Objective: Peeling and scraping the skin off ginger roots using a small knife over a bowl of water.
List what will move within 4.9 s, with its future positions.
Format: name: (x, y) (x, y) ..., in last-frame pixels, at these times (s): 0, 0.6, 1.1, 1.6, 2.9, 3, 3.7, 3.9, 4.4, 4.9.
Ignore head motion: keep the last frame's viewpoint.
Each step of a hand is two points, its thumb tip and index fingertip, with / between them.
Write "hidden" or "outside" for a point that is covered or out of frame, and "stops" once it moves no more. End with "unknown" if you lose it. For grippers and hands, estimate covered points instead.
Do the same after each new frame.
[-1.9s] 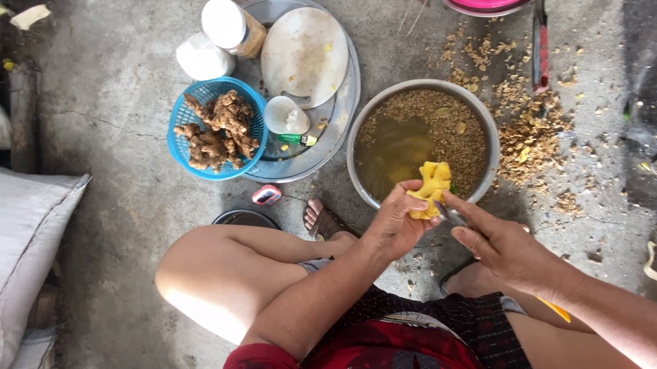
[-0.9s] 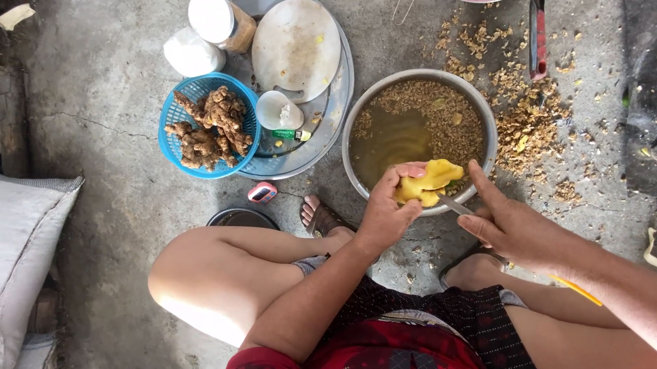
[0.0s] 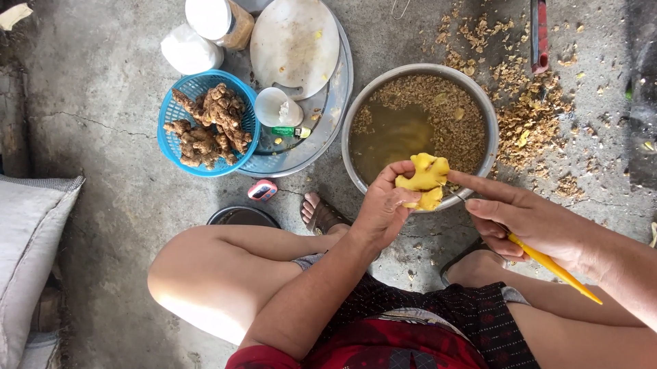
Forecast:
peeled yellow ginger root: (426, 178) (423, 181) (425, 188) (429, 192) (420, 176) (422, 176) (408, 165) (408, 168) (412, 171) (412, 175)
small knife with yellow-orange handle: (519, 244) (524, 247) (522, 246) (520, 240) (450, 268) (455, 262) (494, 241) (496, 241) (513, 236) (515, 228)
left hand: (421, 198)/(413, 167) (422, 192)/(412, 170) (427, 192)/(416, 175) (427, 191)/(422, 180) (403, 182)/(405, 173) (402, 184)/(405, 174) (405, 194)/(392, 157) (401, 191)/(393, 160) (401, 197)/(395, 163) (399, 197)/(396, 163)
right hand: (472, 207)/(447, 174) (476, 202)/(445, 176) (472, 205)/(447, 170) (475, 199)/(453, 164) (405, 251)/(414, 240) (411, 235)/(418, 229) (441, 211)/(427, 172) (448, 205)/(426, 173) (456, 205)/(446, 163) (463, 199)/(440, 165)

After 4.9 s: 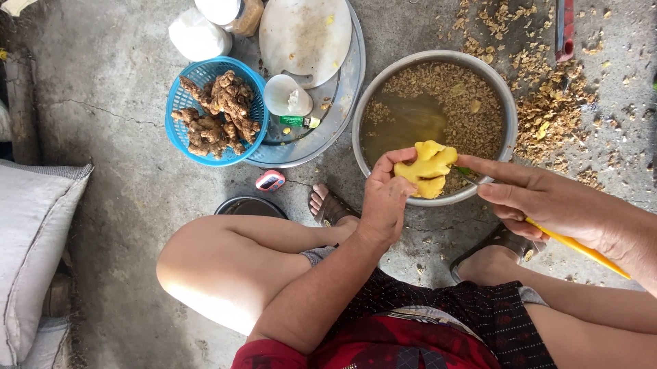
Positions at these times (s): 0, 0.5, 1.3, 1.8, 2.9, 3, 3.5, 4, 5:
peeled yellow ginger root: (428, 167) (437, 162) (438, 161) (438, 162) (442, 164) (442, 162) (447, 164) (446, 165) (451, 169)
small knife with yellow-orange handle: (538, 224) (537, 222) (523, 237) (524, 238) (511, 227) (505, 231) (511, 225) (507, 226) (502, 230)
left hand: (414, 191)/(412, 155) (444, 198)/(441, 155) (448, 190)/(442, 158) (447, 193)/(443, 158) (445, 193)/(436, 153) (440, 193)/(428, 149) (440, 197)/(429, 153) (442, 199)/(428, 156) (448, 199)/(431, 161)
right hand: (483, 193)/(458, 157) (486, 184)/(460, 147) (472, 194)/(452, 150) (478, 188)/(453, 154) (458, 212)/(442, 166) (457, 216)/(445, 164) (458, 214)/(452, 177) (455, 216)/(450, 179) (450, 221)/(453, 186)

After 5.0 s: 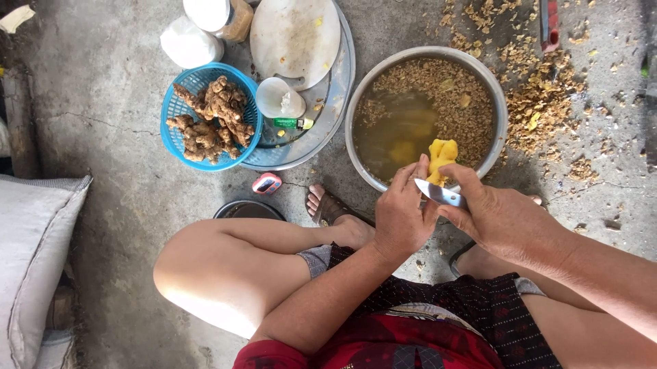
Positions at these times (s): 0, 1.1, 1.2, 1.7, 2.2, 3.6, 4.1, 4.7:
peeled yellow ginger root: (441, 162) (425, 158) (425, 158) (427, 162) (428, 166) stops
small knife with yellow-orange handle: (495, 220) (506, 228) (506, 227) (503, 227) (507, 228) (507, 217) (510, 209) (503, 219)
left hand: (440, 192)/(421, 155) (427, 185)/(426, 167) (425, 186)/(423, 169) (432, 183)/(440, 166) (428, 187)/(437, 164) (433, 191)/(433, 167) (437, 191)/(433, 167) (424, 183)/(431, 168)
right hand: (444, 214)/(445, 179) (454, 194)/(442, 153) (456, 193)/(441, 154) (448, 201)/(447, 144) (456, 195)/(442, 155) (453, 196)/(437, 155) (460, 189)/(444, 149) (450, 212)/(440, 160)

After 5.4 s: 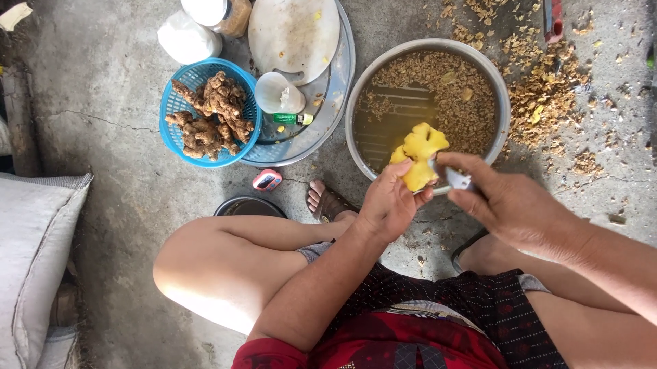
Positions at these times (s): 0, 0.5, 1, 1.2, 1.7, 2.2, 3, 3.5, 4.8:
peeled yellow ginger root: (419, 154) (419, 152) (421, 153) (421, 154) (423, 157) (431, 162) (429, 162) (424, 161) (412, 146)
small knife with yellow-orange handle: (505, 209) (495, 221) (496, 218) (495, 219) (496, 219) (502, 213) (498, 217) (499, 214) (513, 184)
left hand: (410, 161)/(421, 155) (415, 163)/(423, 154) (416, 164)/(427, 155) (415, 164)/(426, 157) (417, 166)/(427, 160) (426, 175)/(435, 168) (421, 172)/(433, 166) (416, 170)/(425, 164) (421, 173)/(402, 148)
right hand: (456, 196)/(442, 161) (445, 214)/(440, 159) (446, 211)/(441, 157) (447, 213)/(441, 156) (445, 211)/(442, 162) (447, 202)/(450, 170) (444, 208)/(445, 174) (445, 204)/(444, 167) (458, 166)/(456, 143)

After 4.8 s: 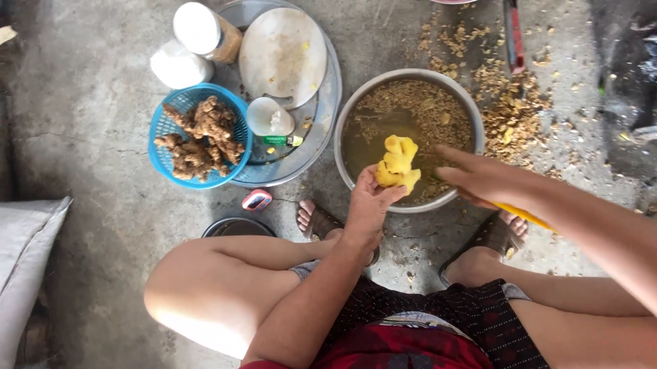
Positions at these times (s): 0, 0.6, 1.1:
peeled yellow ginger root: (397, 165) (409, 172) (405, 175)
small knife with yellow-orange handle: (491, 199) (498, 239) (496, 239)
left hand: (407, 190)/(388, 167) (419, 202)/(404, 181) (417, 202)/(395, 184)
right hand: (441, 183)/(437, 162) (442, 217)/(423, 180) (440, 218)/(419, 180)

